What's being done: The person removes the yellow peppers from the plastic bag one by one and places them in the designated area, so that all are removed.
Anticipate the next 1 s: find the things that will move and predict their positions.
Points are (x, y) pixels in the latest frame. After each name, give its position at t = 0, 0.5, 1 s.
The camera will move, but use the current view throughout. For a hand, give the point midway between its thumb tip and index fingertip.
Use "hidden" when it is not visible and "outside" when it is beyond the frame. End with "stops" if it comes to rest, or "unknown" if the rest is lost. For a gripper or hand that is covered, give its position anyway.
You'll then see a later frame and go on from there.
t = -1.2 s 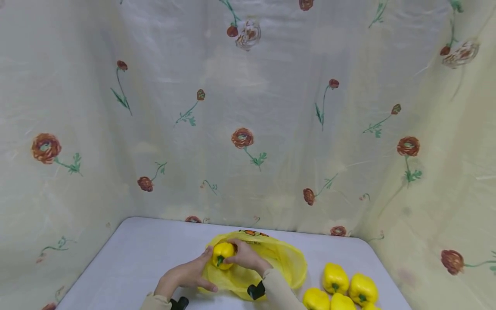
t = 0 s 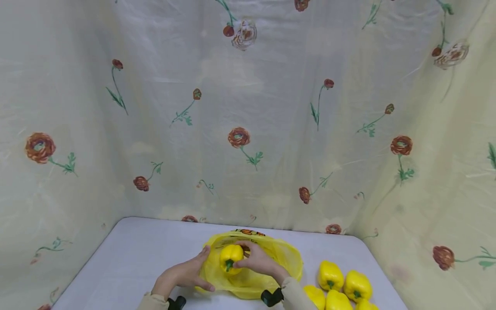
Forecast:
yellow bell pepper: (232, 258) (248, 264) (274, 281)
right hand: (239, 247) (256, 250) (278, 263)

